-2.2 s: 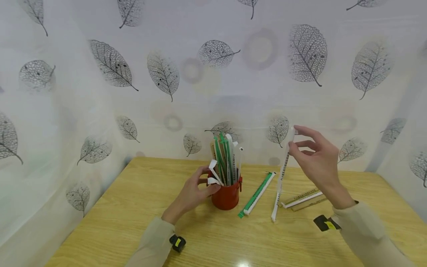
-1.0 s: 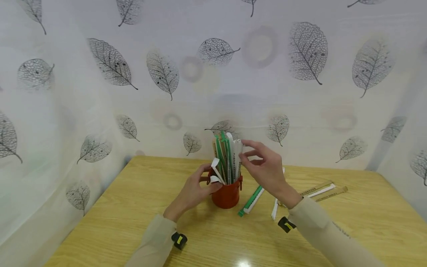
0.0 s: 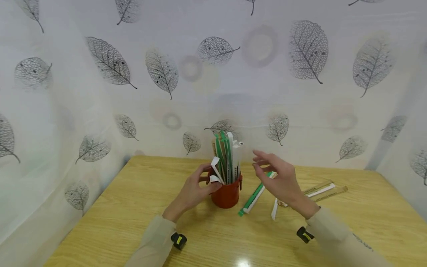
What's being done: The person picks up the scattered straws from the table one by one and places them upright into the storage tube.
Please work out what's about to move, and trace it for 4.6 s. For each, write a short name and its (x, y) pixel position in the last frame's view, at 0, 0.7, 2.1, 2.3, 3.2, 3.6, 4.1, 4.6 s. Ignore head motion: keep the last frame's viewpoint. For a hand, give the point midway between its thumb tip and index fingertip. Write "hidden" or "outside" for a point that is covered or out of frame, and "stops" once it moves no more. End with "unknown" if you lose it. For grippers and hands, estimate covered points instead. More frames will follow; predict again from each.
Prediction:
white paper-wrapped straw: (312, 195) (317, 192) (320, 196) (294, 193) (282, 164) (262, 149) (243, 155) (236, 167)
right hand: (255, 162) (291, 206) (278, 203) (281, 190) (285, 144) (273, 125) (250, 133) (237, 156)

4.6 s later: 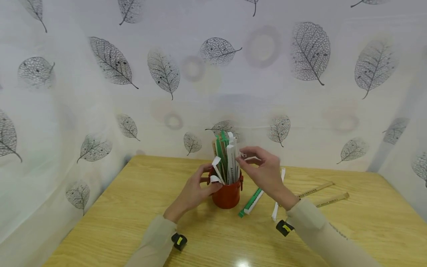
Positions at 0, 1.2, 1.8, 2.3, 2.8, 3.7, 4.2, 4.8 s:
brown paper-wrapped straw: (309, 193) (309, 193) (321, 187) (323, 192) (287, 178) (286, 169) (268, 158) (248, 145)
right hand: (239, 157) (287, 194) (287, 203) (285, 199) (286, 180) (290, 152) (276, 135) (259, 123)

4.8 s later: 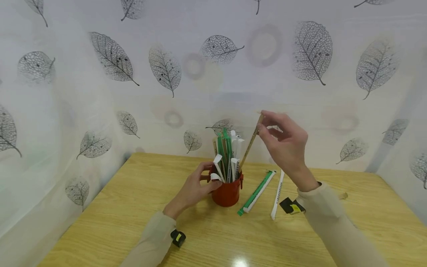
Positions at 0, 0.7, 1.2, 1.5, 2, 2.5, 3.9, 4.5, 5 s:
brown paper-wrapped straw: (250, 144) (241, 159) stops
brown paper-wrapped straw: (343, 196) (343, 196) (343, 196) (343, 196) (343, 196) (331, 198) (290, 175) (256, 148) (244, 155)
right hand: (261, 122) (243, 149) (251, 153) (266, 173) (291, 208) (292, 213) (291, 157) (267, 127) (249, 137)

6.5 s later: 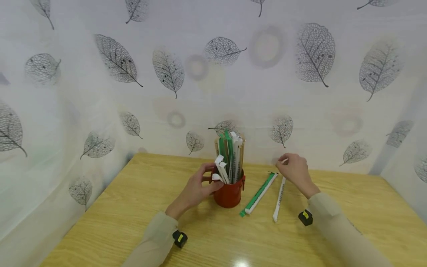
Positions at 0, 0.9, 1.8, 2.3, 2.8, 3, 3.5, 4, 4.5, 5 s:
white paper-wrapped straw: (280, 195) (287, 194) (285, 162) (262, 142) (246, 158) (244, 162) (239, 167) (232, 167) stops
right hand: (279, 162) (287, 164) (288, 137) (270, 121) (252, 134) (247, 144) (242, 158) (253, 151) (272, 173) (276, 181)

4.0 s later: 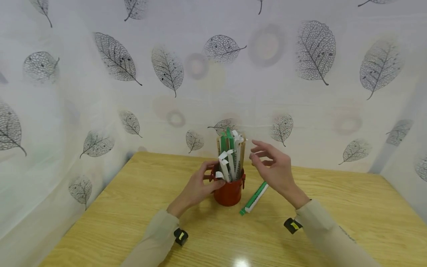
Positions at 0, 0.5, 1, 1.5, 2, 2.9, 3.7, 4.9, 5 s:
white paper-wrapped straw: (262, 193) (262, 193) (263, 195) (263, 196) (281, 192) (281, 167) (258, 142) (242, 163) (242, 164)
right hand: (253, 150) (272, 172) (276, 180) (274, 176) (283, 166) (286, 141) (266, 116) (243, 151) (243, 153)

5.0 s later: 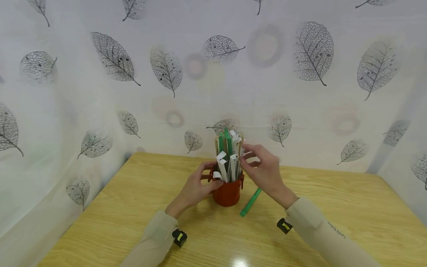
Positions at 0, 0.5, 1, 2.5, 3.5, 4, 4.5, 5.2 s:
green paper-wrapped straw: (255, 196) (255, 196) (255, 196) (272, 182) (261, 145) (246, 150) (241, 160) (240, 165)
right hand: (241, 153) (245, 152) (262, 162) (273, 152) (271, 126) (253, 135) (244, 149) (242, 159)

